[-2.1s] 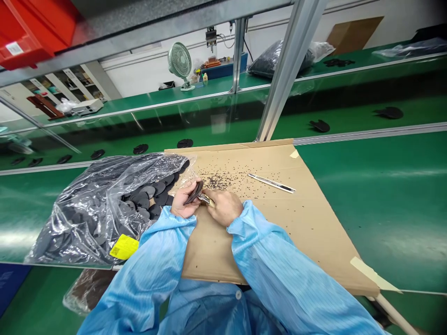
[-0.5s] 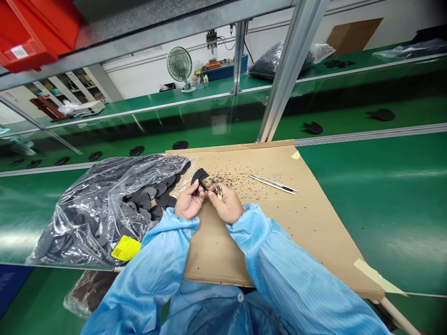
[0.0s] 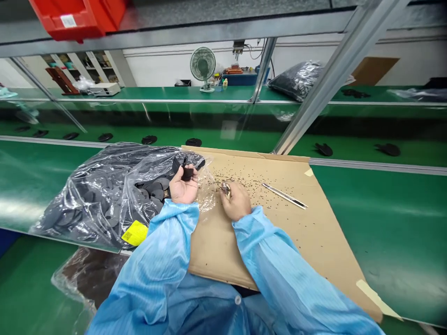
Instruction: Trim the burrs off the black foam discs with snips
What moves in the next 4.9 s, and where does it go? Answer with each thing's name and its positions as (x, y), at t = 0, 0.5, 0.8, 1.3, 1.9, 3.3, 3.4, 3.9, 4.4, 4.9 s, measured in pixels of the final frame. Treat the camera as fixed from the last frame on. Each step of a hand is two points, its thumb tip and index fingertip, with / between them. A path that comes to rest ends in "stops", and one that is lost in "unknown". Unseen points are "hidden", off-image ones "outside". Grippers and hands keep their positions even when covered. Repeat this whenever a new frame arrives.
metal snips with cream handles: (226, 190) hidden hidden hidden hidden (247, 196) (247, 196) (244, 198) stops
bunch of black foam discs: (184, 172) (198, 183) (206, 187) (218, 197) (219, 194) (220, 184) (220, 184) (220, 186) stops
black foam disc: (200, 165) (200, 165) (200, 165) (199, 166) (204, 166) (230, 186) (230, 186) (232, 189) (231, 191) (224, 189)
left hand: (180, 168)/(182, 166) (198, 184)/(202, 182) (205, 189)/(212, 187) (215, 198)/(225, 198) (218, 196)/(226, 193) (229, 188)/(227, 179) (230, 188)/(228, 179) (230, 190)/(229, 184) (232, 193)/(229, 186) (222, 185)/(223, 184)
right hand: (222, 190)/(220, 186) (197, 172)/(196, 164) (199, 169)/(196, 161) (197, 169)/(198, 158) (206, 168)/(203, 161) (237, 186)/(238, 186) (237, 186)/(237, 186) (231, 190)/(231, 185) (232, 188)/(236, 187) (232, 192)/(229, 184)

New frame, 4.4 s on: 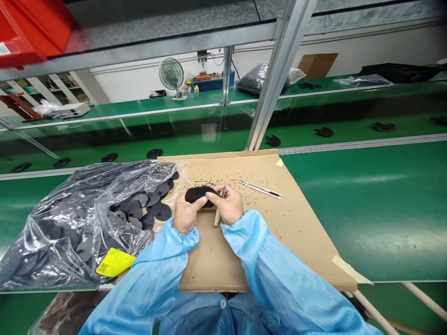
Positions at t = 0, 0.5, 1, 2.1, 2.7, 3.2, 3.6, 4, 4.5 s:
metal snips with cream handles: (221, 200) (217, 201) (214, 203) (212, 205) (221, 209) (224, 217) (223, 217) (221, 212) (233, 201)
black foam disc: (207, 195) (201, 194) (201, 197) (196, 201) (206, 193) (205, 194) (207, 194) (208, 194) (230, 180)
left hand: (207, 198)/(204, 191) (199, 191)/(200, 190) (200, 192)/(203, 192) (198, 195)/(204, 188) (201, 197)/(191, 191) (197, 201)/(201, 202) (200, 200)/(204, 198) (200, 193)/(195, 185) (194, 186)/(191, 186)
right hand: (206, 193)/(211, 191) (206, 197)/(202, 189) (206, 198)/(199, 196) (204, 201)/(196, 199) (211, 190)/(206, 186) (209, 194)/(204, 190) (211, 190)/(206, 186) (208, 195)/(207, 194) (231, 179)/(232, 176)

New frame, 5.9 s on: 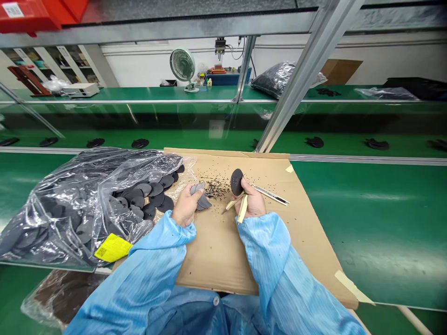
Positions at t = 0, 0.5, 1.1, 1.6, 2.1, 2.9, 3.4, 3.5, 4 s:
metal snips with cream handles: (240, 201) (240, 201) (240, 201) (240, 202) (235, 205) (233, 200) (231, 205) (231, 206) (227, 208)
bunch of black foam discs: (200, 195) (200, 196) (201, 197) (201, 197) (199, 192) (203, 193) (204, 200) (204, 201) (209, 193)
black foam disc: (237, 181) (237, 182) (237, 182) (236, 182) (228, 184) (221, 194) (221, 200) (220, 201) (214, 199)
left hand: (205, 188)/(200, 186) (205, 188)/(200, 186) (207, 188)/(201, 187) (206, 188)/(200, 186) (206, 185)/(201, 183) (208, 199)/(206, 193) (214, 203)/(210, 200) (214, 205)/(210, 201) (210, 194)/(210, 186)
right hand: (240, 177)/(242, 181) (239, 178)/(241, 180) (239, 178)/(241, 181) (239, 178)/(242, 182) (232, 179)/(234, 182) (218, 196)/(219, 195) (212, 206)/(214, 196) (212, 207)/(216, 198) (211, 206)/(210, 193)

